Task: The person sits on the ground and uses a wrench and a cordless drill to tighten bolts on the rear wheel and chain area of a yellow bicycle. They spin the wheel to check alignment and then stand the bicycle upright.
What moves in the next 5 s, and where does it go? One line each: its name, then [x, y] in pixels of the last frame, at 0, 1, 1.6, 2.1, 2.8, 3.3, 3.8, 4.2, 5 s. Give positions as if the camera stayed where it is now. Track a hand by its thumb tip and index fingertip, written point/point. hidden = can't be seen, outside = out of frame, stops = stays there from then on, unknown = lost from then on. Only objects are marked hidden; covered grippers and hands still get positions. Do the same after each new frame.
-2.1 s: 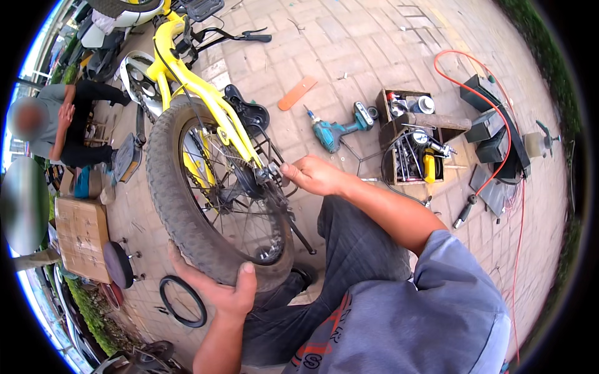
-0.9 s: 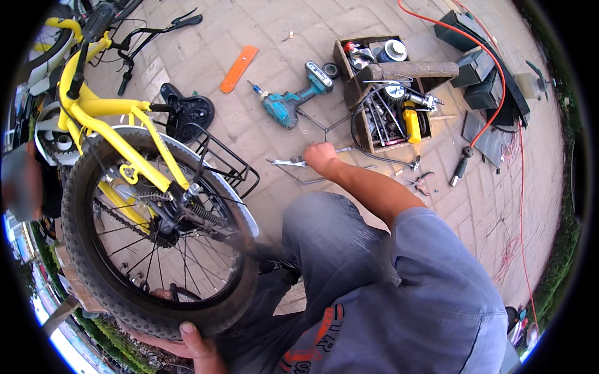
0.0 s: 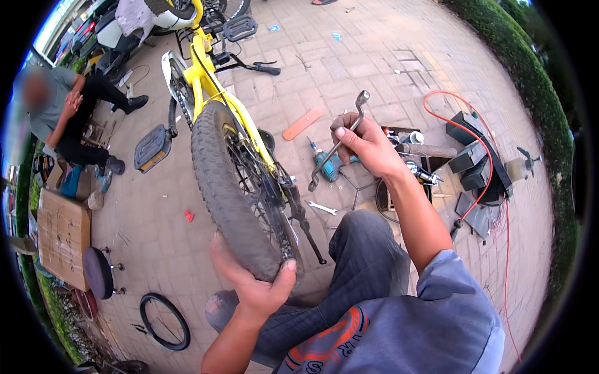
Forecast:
long offset ring wrench: [339, 142] [309, 178] [292, 179] [294, 152] [268, 128] [276, 147] [315, 225] [274, 153] [291, 194]
yellow bicycle: [220, 117] [223, 114] [238, 114] [229, 120] [229, 114] [231, 114] [237, 114] [249, 113] [253, 110]
left hand: [288, 267]/[217, 236] [283, 282]/[218, 259] [278, 276]/[208, 250] [279, 277]/[208, 250] [272, 278]/[200, 251] [271, 277]/[200, 249] [271, 277]/[200, 249] [271, 276]/[197, 246] [268, 274]/[199, 244]
right hand: [337, 129]/[335, 131] [287, 190]/[296, 180] [297, 177]/[289, 175] [322, 190]/[290, 178] [303, 167]/[275, 154] [308, 180]/[282, 180] [331, 234]/[310, 243] [288, 140]/[264, 136] [320, 197]/[304, 202]

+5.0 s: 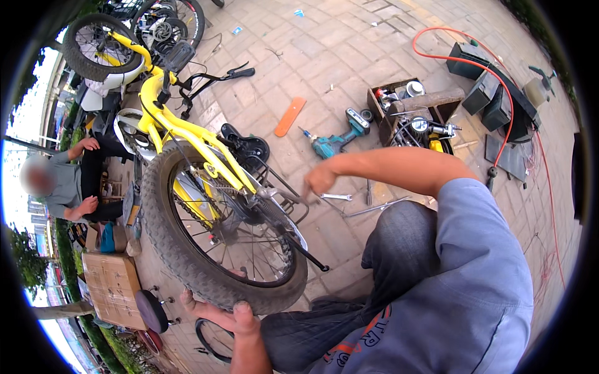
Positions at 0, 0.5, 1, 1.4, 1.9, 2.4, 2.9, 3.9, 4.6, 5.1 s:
long offset ring wrench: [288, 196] [246, 159] [227, 164] [305, 228] [266, 179] [302, 209] [307, 223] [282, 196] [298, 191] [312, 215]
yellow bicycle: [183, 148] [181, 146] [178, 153] [178, 153] [176, 153] [178, 155] [174, 158] [181, 156] [153, 180] [139, 191]
left hand: [241, 303]/[181, 283] [239, 304]/[181, 285] [237, 305]/[177, 287] [240, 308]/[179, 289] [237, 306]/[177, 287] [246, 307]/[185, 286] [248, 304]/[185, 285] [244, 308]/[179, 290] [238, 289]/[183, 261] [244, 275]/[186, 251]
right hand: [318, 190]/[305, 201] [253, 140]/[230, 144] [217, 163]/[186, 164] [341, 235]/[331, 247] [282, 162]/[265, 168] [298, 229]/[305, 224] [277, 197]/[285, 216] [276, 199]/[275, 197] [293, 197]/[302, 197] [318, 243]/[341, 249]

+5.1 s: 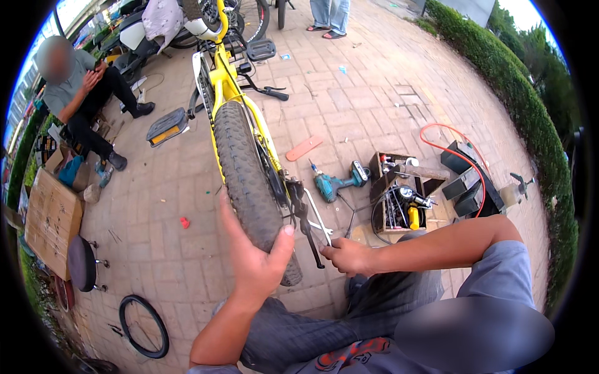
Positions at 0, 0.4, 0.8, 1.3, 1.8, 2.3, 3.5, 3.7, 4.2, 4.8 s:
long offset ring wrench: [320, 223] [322, 230] [308, 198] [301, 195] [294, 201] [299, 204] [317, 218] [329, 211] [229, 172] [225, 253]
yellow bicycle: [232, 112] [254, 108] [275, 111] [277, 108] [275, 106] [263, 111] [237, 113] [234, 112] [171, 135] [189, 142]
left hand: [286, 231]/[230, 191] [282, 243]/[228, 205] [275, 240]/[213, 205] [276, 241]/[220, 204] [285, 237]/[220, 201] [283, 234]/[217, 205] [292, 252]/[235, 216] [295, 253]/[245, 212] [186, 247]/[181, 189] [214, 218]/[223, 237]
right hand: [319, 247]/[331, 261] [304, 186]/[299, 201] [300, 190]/[294, 188] [295, 190]/[288, 186] [297, 197]/[297, 203] [301, 202]/[300, 211] [323, 219]/[321, 241] [332, 214]/[326, 235] [269, 235]/[276, 228] [234, 177]/[231, 155]

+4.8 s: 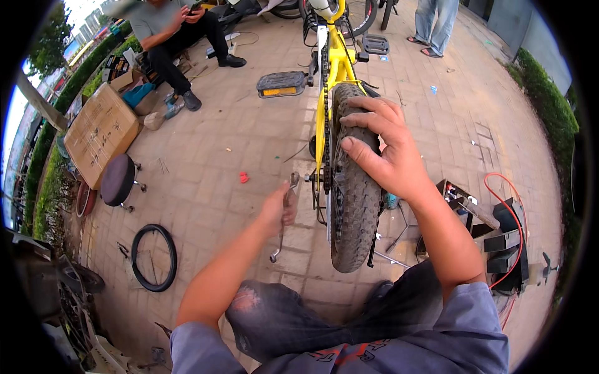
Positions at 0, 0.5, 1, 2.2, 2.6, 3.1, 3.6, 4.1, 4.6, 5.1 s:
long offset ring wrench: [284, 218] [295, 225] [298, 194] [294, 131] [297, 199] [295, 211] [300, 176] [289, 157] [302, 199] [291, 139]
yellow bicycle: [343, 93] [344, 84] [341, 81] [334, 84] [344, 89] [352, 80] [349, 80] [354, 81] stops
left hand: [286, 181]/[288, 202] [297, 182]/[299, 207] [297, 179]/[305, 187] [299, 156]/[298, 142] [296, 185]/[301, 180] [297, 208]/[296, 186] [298, 167]/[301, 159] [294, 174]/[293, 170] [297, 211]/[305, 203] [279, 162]/[299, 145]
right hand: [348, 145]/[351, 124] [352, 144]/[351, 123] [355, 145]/[353, 123] [341, 61]/[346, 55] [394, 85]/[402, 74] [351, 126]/[347, 110] [352, 119]/[347, 108] stops

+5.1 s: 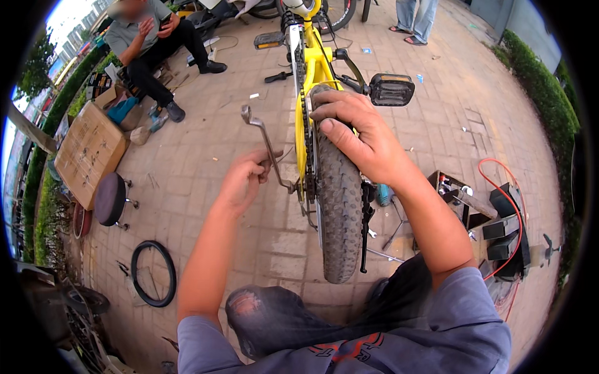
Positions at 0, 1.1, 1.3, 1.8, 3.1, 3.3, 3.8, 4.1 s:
long offset ring wrench: [270, 150] [264, 168] [284, 236] [277, 143] [288, 219] [287, 185] [263, 180] [264, 201]
left hand: [259, 175]/[279, 154] [248, 178]/[274, 169] [272, 256]/[291, 258] [263, 143]/[283, 134] [283, 233]/[290, 239] [283, 186]/[277, 190] [217, 179]/[268, 171] [234, 192]/[265, 205]

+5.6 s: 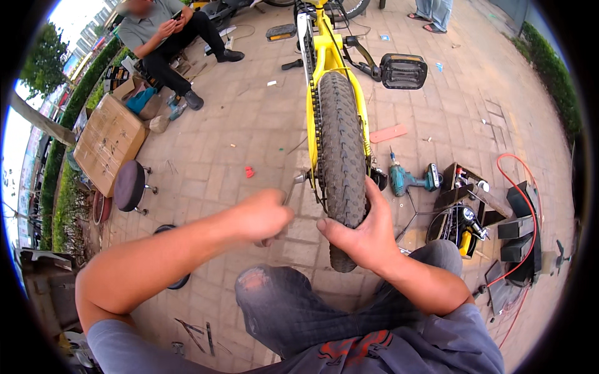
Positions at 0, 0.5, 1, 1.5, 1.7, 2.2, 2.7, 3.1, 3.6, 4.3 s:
long offset ring wrench: [285, 203] [288, 217] [296, 213] [299, 215] [300, 214] [301, 210] [298, 214] [292, 216] stops
left hand: [288, 218]/[289, 217] [298, 230]/[301, 231] [304, 228]/[300, 241] [309, 232]/[302, 240] [310, 230]/[304, 236] [310, 225]/[303, 228] [295, 192]/[301, 191] [291, 185]/[298, 190] [299, 186]/[301, 189] [306, 228]/[297, 241]
right hand: [323, 221]/[343, 173] [329, 193]/[340, 161] [342, 154]/[334, 153] [341, 148]/[335, 149] [345, 145]/[337, 149] [343, 146]/[336, 148] [339, 146]/[332, 148] [342, 145]/[334, 150] [337, 147]/[331, 148] [331, 144]/[326, 144]

